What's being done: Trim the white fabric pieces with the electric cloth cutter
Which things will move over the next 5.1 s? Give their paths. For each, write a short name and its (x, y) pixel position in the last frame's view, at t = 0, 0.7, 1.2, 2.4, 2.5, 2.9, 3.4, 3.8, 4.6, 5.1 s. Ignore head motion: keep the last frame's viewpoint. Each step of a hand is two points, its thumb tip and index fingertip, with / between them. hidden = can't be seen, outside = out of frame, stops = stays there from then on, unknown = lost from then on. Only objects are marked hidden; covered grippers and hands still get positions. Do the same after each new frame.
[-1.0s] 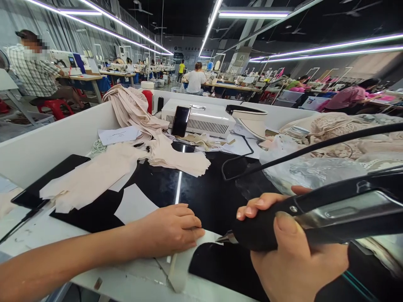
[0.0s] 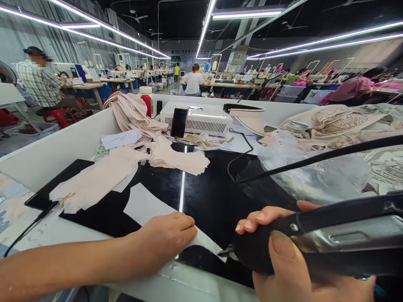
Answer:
black electric cloth cutter: (324, 239) (315, 240) (298, 201) (281, 199) (282, 199) (277, 198) (276, 188) (274, 188) (283, 173) (317, 213)
white fabric piece: (169, 225) (169, 220) (169, 219) (169, 219) (169, 219) (169, 217) (170, 219) (171, 220) (174, 225) (171, 220)
left hand: (168, 243)/(185, 245) (211, 296)/(204, 243) (205, 295)/(202, 243) (200, 282)/(197, 243) (201, 285)/(197, 243) (196, 286)/(197, 243) (203, 291)/(199, 248) (203, 293)/(200, 251) (169, 228)/(189, 234) (188, 225)/(184, 216)
right hand: (258, 211)/(294, 207) (253, 211)/(286, 203) (240, 190)/(264, 184) (227, 188)/(255, 184) (228, 190)/(253, 184) (230, 186)/(257, 177) (228, 182)/(252, 175) (229, 181)/(253, 174) (224, 170)/(251, 172) (256, 190)/(285, 182)

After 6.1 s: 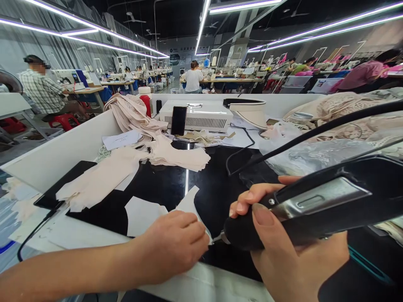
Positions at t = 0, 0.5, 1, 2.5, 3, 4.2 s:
black electric cloth cutter: (315, 206) (313, 205) (300, 207) (282, 185) (282, 195) (282, 192)
white fabric piece: (170, 218) (170, 219) (170, 219) (174, 224) (173, 227) (175, 230)
left hand: (200, 236)/(196, 242) (202, 243)/(200, 244) (202, 243)/(205, 240) (201, 253)/(211, 246) (200, 257)/(197, 239) (205, 259)/(202, 242)
right hand: (245, 191)/(278, 183) (244, 189)/(274, 182) (244, 191)/(269, 184) (229, 173)/(253, 170) (229, 183)/(256, 178) (230, 177)/(257, 173)

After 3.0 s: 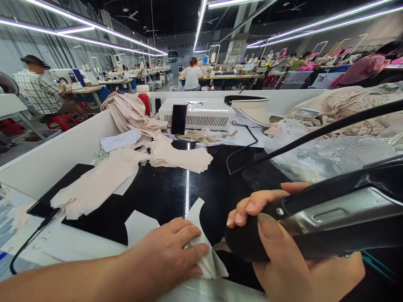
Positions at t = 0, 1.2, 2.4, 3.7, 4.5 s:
black electric cloth cutter: (318, 216) (316, 212) (318, 212) (309, 223) (318, 206)
white fabric piece: (176, 237) (179, 241) (181, 256) (183, 258) (184, 261)
left hand: (207, 272)/(203, 251) (213, 275)/(209, 255) (190, 220)/(207, 230) (189, 224)/(204, 241) (190, 231)/(208, 247)
right hand: (247, 198)/(276, 190) (246, 190)/(276, 184) (251, 195)/(275, 185) (245, 196)/(279, 190) (243, 185)/(276, 182)

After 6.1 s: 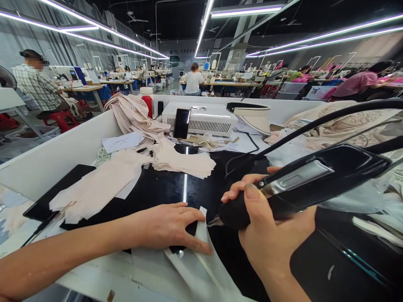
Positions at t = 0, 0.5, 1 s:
black electric cloth cutter: (293, 186) (305, 179) (331, 166)
left hand: (190, 233)/(208, 251) (191, 220)/(207, 220) (207, 225)/(206, 231)
right hand: (239, 172)/(264, 172) (248, 171)/(269, 174) (252, 220)/(240, 213)

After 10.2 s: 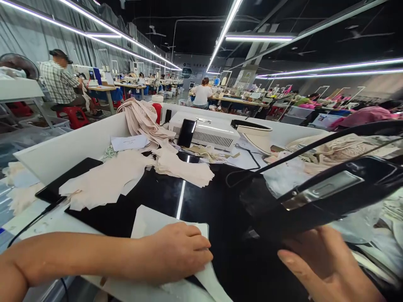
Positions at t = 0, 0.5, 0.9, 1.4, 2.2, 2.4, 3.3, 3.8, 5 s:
black electric cloth cutter: (282, 185) (300, 193) (295, 202) (294, 204) (292, 203) (291, 203) (290, 202) (295, 203) (288, 194)
white fabric piece: (176, 247) (175, 246) (175, 247) (173, 246) (171, 246) (171, 247) (171, 247) (170, 247) (168, 245)
left hand: (201, 257)/(197, 264) (210, 271)/(209, 256) (217, 271)/(211, 250) (217, 263)/(210, 250) (216, 269)/(210, 249) (215, 273)/(207, 250) (215, 273)/(208, 246) (214, 271)/(206, 246) (209, 267)/(207, 245)

